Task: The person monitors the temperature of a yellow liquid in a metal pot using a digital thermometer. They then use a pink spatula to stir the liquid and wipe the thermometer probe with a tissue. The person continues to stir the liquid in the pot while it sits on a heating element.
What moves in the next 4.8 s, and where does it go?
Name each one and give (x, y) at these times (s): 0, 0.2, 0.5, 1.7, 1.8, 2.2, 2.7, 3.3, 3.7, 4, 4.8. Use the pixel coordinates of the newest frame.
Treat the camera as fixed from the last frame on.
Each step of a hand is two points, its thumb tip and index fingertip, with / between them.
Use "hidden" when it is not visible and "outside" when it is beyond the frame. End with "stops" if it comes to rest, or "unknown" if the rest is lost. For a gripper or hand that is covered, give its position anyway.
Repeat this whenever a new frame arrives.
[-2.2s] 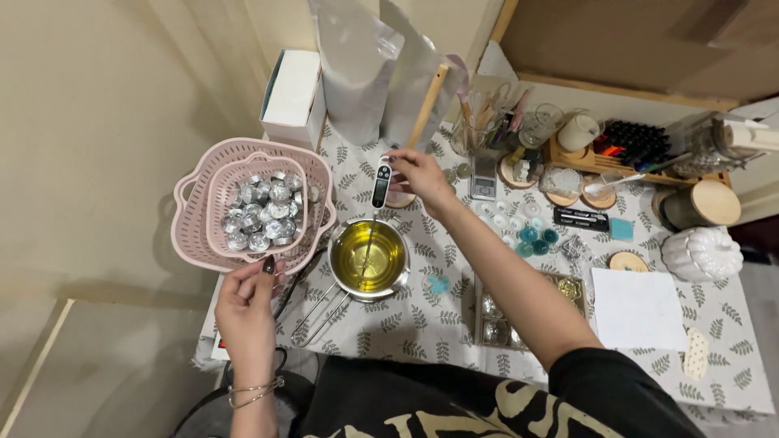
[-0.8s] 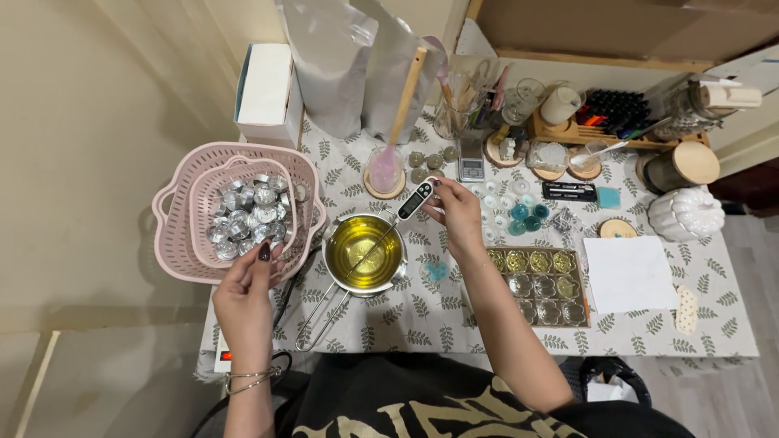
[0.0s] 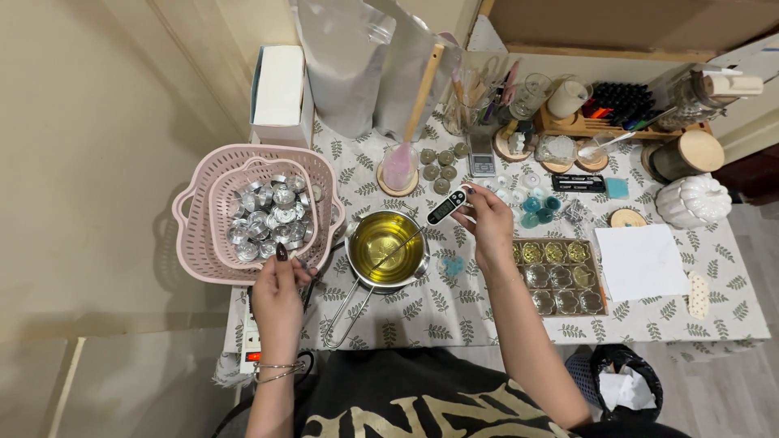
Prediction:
left hand: (284, 258)/(301, 268) (284, 257)/(302, 276) (286, 251)/(292, 247) (89, 311)/(105, 298) (51, 327)/(62, 299) (166, 244)/(103, 210) (268, 225)/(276, 227) (277, 232)/(274, 232) (274, 227)/(270, 228) (254, 221)/(250, 226) (322, 245)/(315, 238)

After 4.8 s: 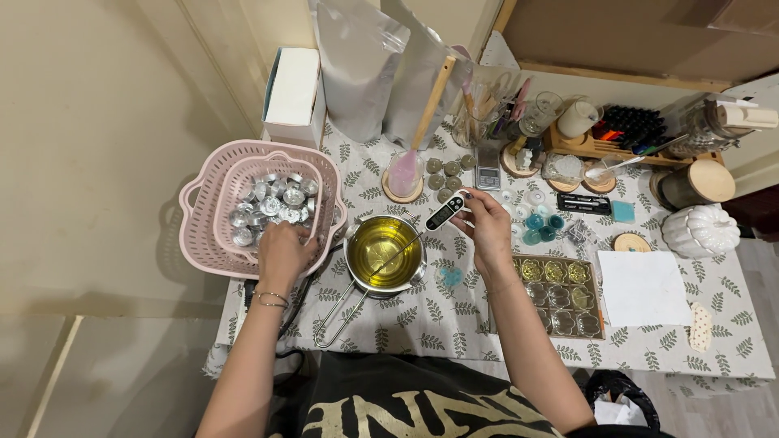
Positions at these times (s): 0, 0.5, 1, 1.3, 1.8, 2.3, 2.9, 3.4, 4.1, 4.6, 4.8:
small pink basket of foil cups: (268, 204) (255, 199) (233, 195) (191, 207) (182, 210) (224, 145) (265, 151) (247, 211) (254, 212) stops
left hand: (315, 242)/(308, 235) (283, 256)/(273, 248) (275, 249)/(269, 239) (252, 256)/(244, 245) (243, 257)/(235, 247) (280, 200)/(272, 192) (318, 197)/(313, 190) (293, 252)/(290, 245) (276, 247)/(274, 229) (237, 254)/(257, 249) (238, 252)/(230, 229)

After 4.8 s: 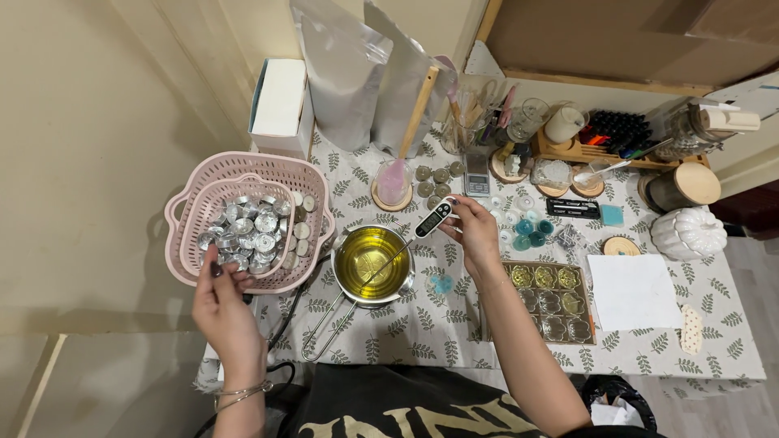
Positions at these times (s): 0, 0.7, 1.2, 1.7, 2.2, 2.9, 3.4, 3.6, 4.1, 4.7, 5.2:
left hand: (222, 268)/(214, 245) (232, 269)/(231, 262) (242, 270)/(238, 261) (246, 272)/(244, 261) (246, 273)/(244, 261) (247, 273)/(245, 262) (248, 274)/(246, 261) stops

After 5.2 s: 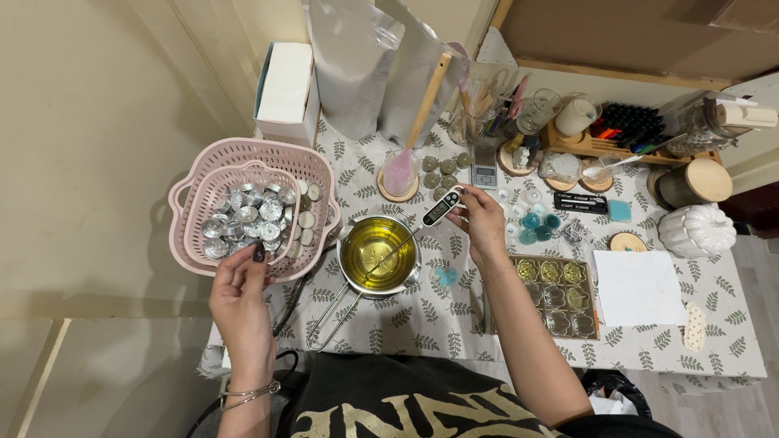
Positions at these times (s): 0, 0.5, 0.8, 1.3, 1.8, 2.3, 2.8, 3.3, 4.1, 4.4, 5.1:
digital probe thermometer: (439, 211) (440, 210) (439, 209) (440, 208) (439, 208) (439, 208) (438, 206) (436, 202) (452, 193) (461, 201) (476, 200)
left hand: (258, 260)/(256, 248) (261, 260)/(261, 249) (263, 261)/(262, 250) (261, 264)/(259, 253) (259, 267)/(257, 256) (261, 267)/(258, 256) (259, 267)/(259, 253) (262, 266)/(262, 248) (257, 260)/(280, 265) (280, 257)/(282, 243) (451, 310)/(454, 308)
right hand: (463, 195)/(457, 187) (463, 194)/(455, 187) (464, 194)/(456, 187) (464, 194)/(457, 185) (464, 193)/(456, 185) (464, 193)/(456, 185) (463, 191)/(455, 182) (459, 183)/(451, 175) (480, 180)/(473, 166) (497, 192)/(491, 179) (506, 190)/(499, 179)

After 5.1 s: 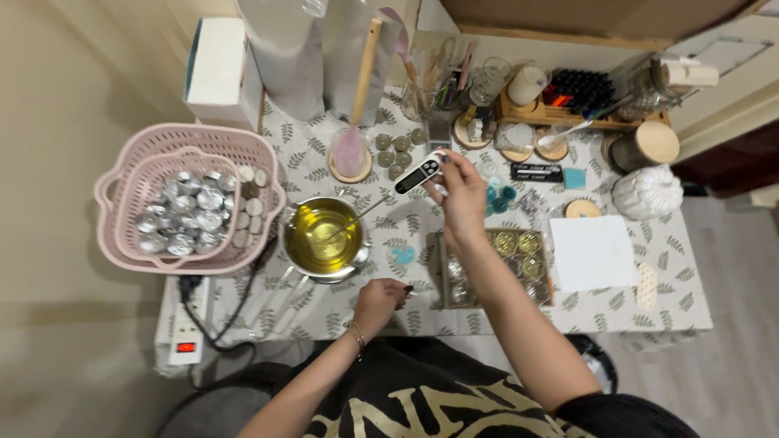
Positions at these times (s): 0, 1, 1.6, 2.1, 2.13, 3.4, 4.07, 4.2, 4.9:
digital probe thermometer: (415, 176) (427, 175) (462, 202) (688, 281) (690, 282) (705, 263) (664, 221) (647, 213) (562, 176)
white tissue: (594, 252) (594, 252) (594, 252) (594, 252) (594, 252) (589, 259) (610, 227) (579, 252) (519, 303)
left hand: (405, 289)/(409, 288) (419, 318)/(413, 316) (435, 335)/(433, 329) (561, 288)/(563, 289) (564, 273)/(564, 273) (602, 257)/(591, 246) (608, 232)/(627, 227) (573, 232)/(600, 245) (529, 288)/(527, 290)
right hand: (444, 165)/(437, 153) (457, 167)/(452, 156) (491, 204)/(486, 194) (722, 296)/(712, 289) (722, 296)/(712, 289) (737, 272)/(728, 267) (695, 222)/(680, 217) (680, 206)/(668, 201) (586, 153)/(578, 150)

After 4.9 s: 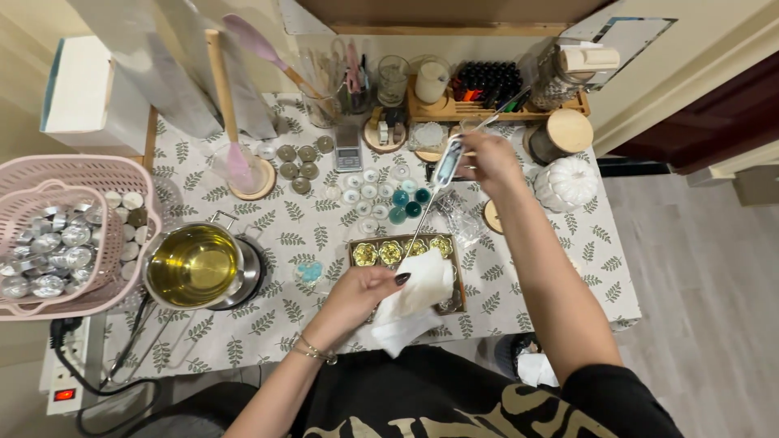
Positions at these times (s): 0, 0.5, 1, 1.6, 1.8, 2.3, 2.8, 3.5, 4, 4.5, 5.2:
digital probe thermometer: (447, 164) (441, 174) (386, 178) (374, 178) (369, 180) (393, 165) (375, 171) (336, 167) (339, 167) (342, 159) (352, 156)
white tissue: (411, 299) (382, 230) (385, 270) (375, 272) (375, 259) (369, 269) (358, 269) (338, 259) (337, 273) (318, 229) (341, 230)
left hand: (400, 286)/(403, 287) (332, 236)/(358, 232) (359, 270)/(370, 262) (357, 284)/(374, 273) (355, 268)/(369, 257) (341, 268)/(352, 267) (331, 264)/(339, 260) (312, 257)/(324, 250) (310, 270)/(318, 263) (324, 255)/(333, 250) (329, 244)/(343, 239)
right hand: (466, 138)/(459, 136) (466, 155)/(456, 154) (396, 148)/(390, 153) (374, 123)/(371, 146) (369, 123)/(368, 146) (411, 117)/(396, 137) (400, 118)/(382, 142) (345, 165)/(325, 160) (346, 164)/(336, 161) (352, 154)/(329, 151) (364, 149)/(346, 148)

